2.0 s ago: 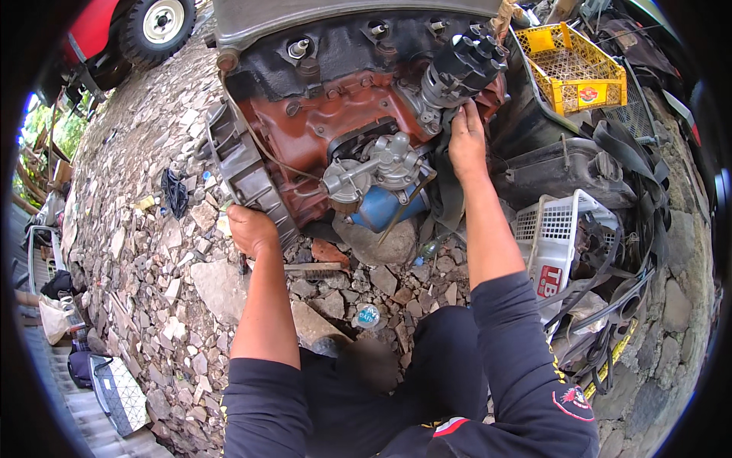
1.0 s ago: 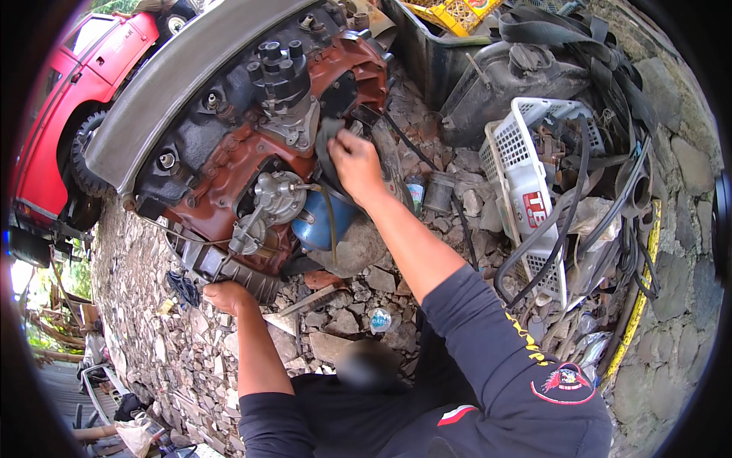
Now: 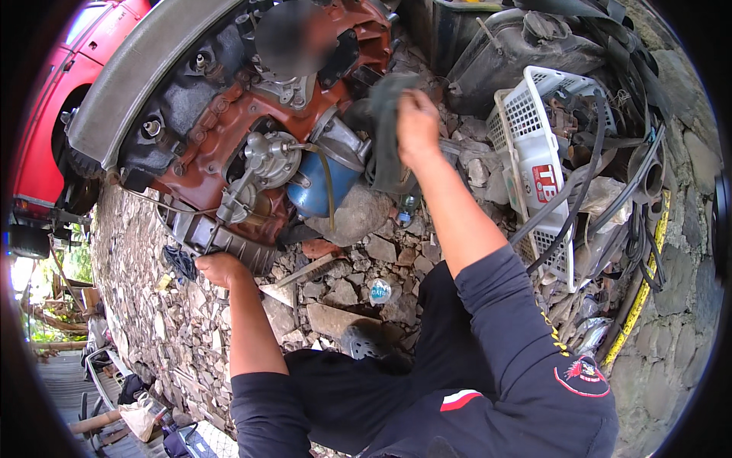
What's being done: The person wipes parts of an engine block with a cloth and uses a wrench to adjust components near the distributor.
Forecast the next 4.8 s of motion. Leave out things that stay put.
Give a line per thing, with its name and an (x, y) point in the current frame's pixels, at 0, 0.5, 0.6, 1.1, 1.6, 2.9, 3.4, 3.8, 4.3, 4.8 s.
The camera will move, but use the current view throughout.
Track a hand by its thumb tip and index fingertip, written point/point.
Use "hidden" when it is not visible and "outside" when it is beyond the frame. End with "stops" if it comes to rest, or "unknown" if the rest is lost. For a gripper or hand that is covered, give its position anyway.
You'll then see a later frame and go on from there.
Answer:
dark grey cloth: (387, 128) (367, 139) (369, 151) (374, 151) (375, 144) (436, 217) stops
plastic bottle with blue cap: (408, 204) (408, 204) (408, 204) (408, 204) (408, 204) (408, 204) (408, 204) (409, 170) (410, 167) (412, 139)
right hand: (395, 100)/(385, 101) (358, 92)/(363, 97) (341, 115)/(352, 114) (341, 124)/(351, 118) (355, 103)/(366, 109) (442, 200)/(446, 193) (425, 208)/(430, 197) (420, 216)/(404, 209) (420, 190)/(410, 173) (413, 121)/(418, 101)

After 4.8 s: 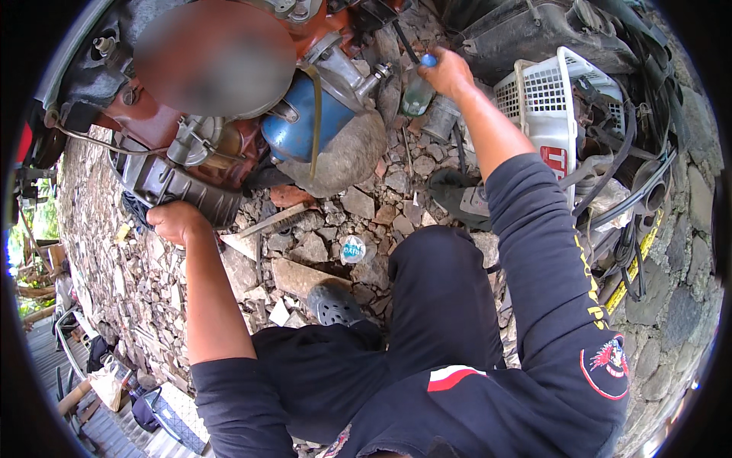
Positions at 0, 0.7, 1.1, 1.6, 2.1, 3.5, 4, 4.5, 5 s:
slim metal hand tool: (406, 149) (406, 149) (405, 141) (482, 57) (392, 65) (395, 64) (401, 76) (387, 66) (382, 72)
left hand: (147, 216)/(171, 217) (149, 218)/(166, 217) (151, 221)/(159, 221) (144, 218)/(161, 220) (140, 216)/(143, 223) (155, 211)/(147, 217) (147, 204)/(161, 210) (143, 219)/(164, 216) (142, 221)/(164, 219)
right hand: (419, 69)/(427, 49) (422, 109)/(430, 101) (407, 159)/(412, 156) (431, 53)/(426, 59) (363, 59)/(355, 57) (363, 55)/(357, 50) (371, 67)/(364, 61) (363, 53)/(362, 62) (344, 64)/(346, 72)

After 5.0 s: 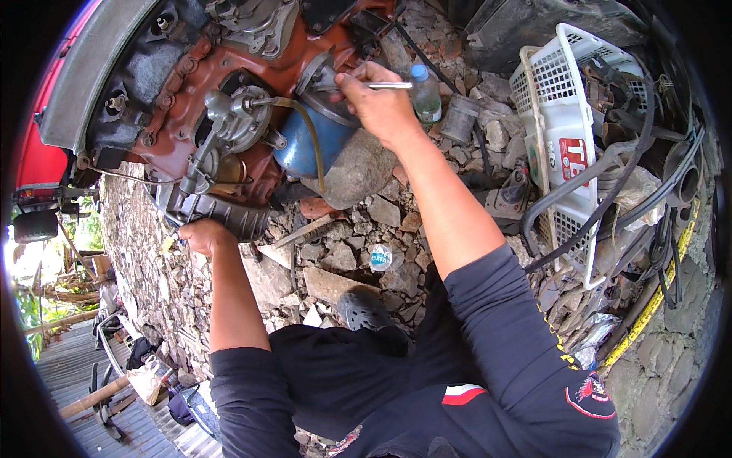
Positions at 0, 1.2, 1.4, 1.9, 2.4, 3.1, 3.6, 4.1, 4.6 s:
slim metal hand tool: (366, 86) (369, 82) (371, 76) (351, 94) (363, 85) (370, 77) (367, 77) (365, 78) (369, 72)
right hand: (338, 81)/(343, 88) (340, 81)/(343, 81) (344, 78)/(349, 81) (330, 92)/(331, 84) (339, 73)/(336, 66) (345, 75)/(344, 79) (343, 73)/(345, 77) (337, 74)/(338, 78) (346, 72)/(351, 79)

